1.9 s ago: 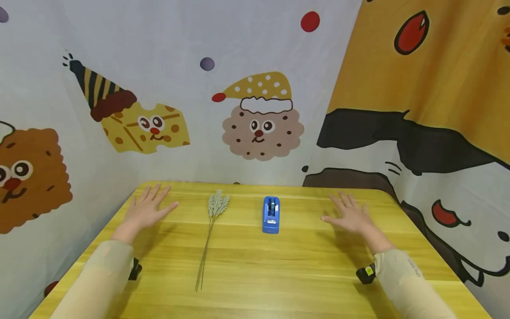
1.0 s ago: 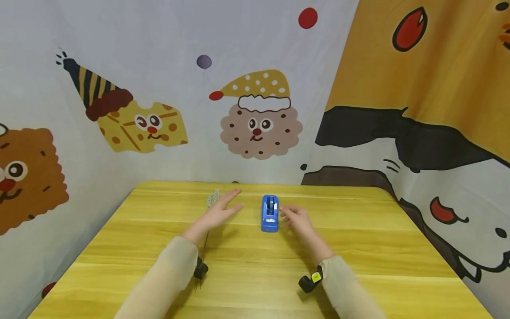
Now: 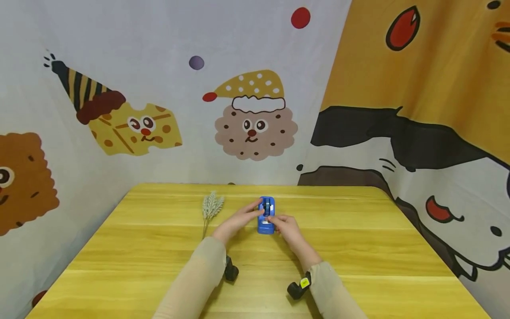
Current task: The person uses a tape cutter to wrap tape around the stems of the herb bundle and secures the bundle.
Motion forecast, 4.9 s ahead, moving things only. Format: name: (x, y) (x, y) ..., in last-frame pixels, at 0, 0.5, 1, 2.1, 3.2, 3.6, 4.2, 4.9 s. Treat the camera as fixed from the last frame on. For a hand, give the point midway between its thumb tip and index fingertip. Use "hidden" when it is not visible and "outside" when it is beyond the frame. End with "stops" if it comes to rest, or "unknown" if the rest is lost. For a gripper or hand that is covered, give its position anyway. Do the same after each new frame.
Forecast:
clear tape strip: hidden hidden (266, 219) (266, 221) (267, 227) (267, 228) (267, 233) (268, 240)
right hand: (270, 219) (268, 220) (267, 220) (266, 222) (267, 233) (268, 237) (268, 246) (269, 254)

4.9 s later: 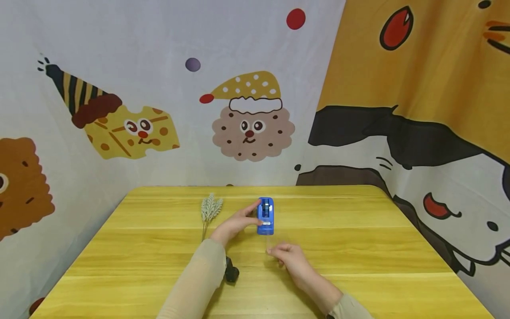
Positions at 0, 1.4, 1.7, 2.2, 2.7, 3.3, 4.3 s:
right hand: (269, 255) (270, 265) stops

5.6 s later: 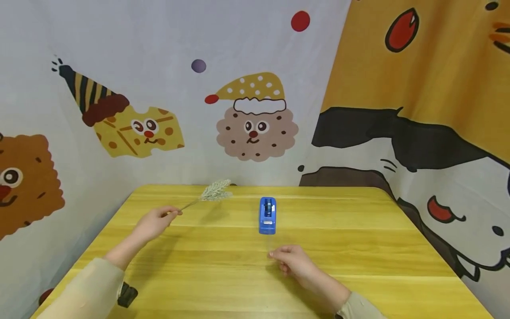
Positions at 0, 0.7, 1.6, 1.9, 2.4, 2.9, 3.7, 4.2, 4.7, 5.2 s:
dried herb bundle: (182, 209) (186, 249) (256, 277) (262, 261) (270, 250) (273, 251) (274, 249) stops
left hand: (180, 214) (182, 250) (252, 281) (259, 268) (263, 255) (265, 257) (267, 255) (266, 251) stops

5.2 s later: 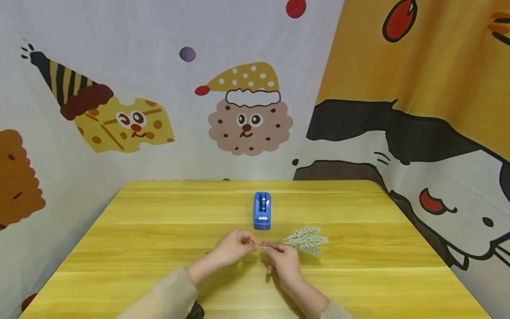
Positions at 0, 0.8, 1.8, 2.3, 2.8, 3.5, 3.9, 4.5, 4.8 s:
right hand: (265, 246) (264, 247) (277, 239) (275, 252) (276, 255) (277, 250) stops

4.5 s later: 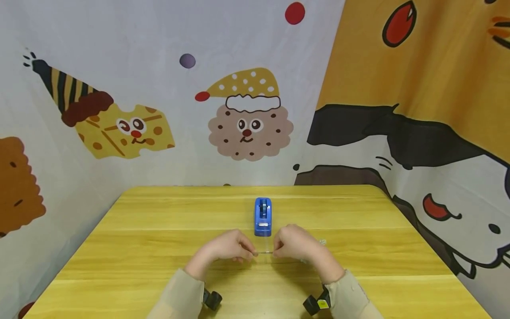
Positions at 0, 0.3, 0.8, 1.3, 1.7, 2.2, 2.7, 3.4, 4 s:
right hand: (277, 257) (277, 256) (274, 255) (273, 254) (275, 250) (276, 253) (278, 251) (275, 250) (275, 247)

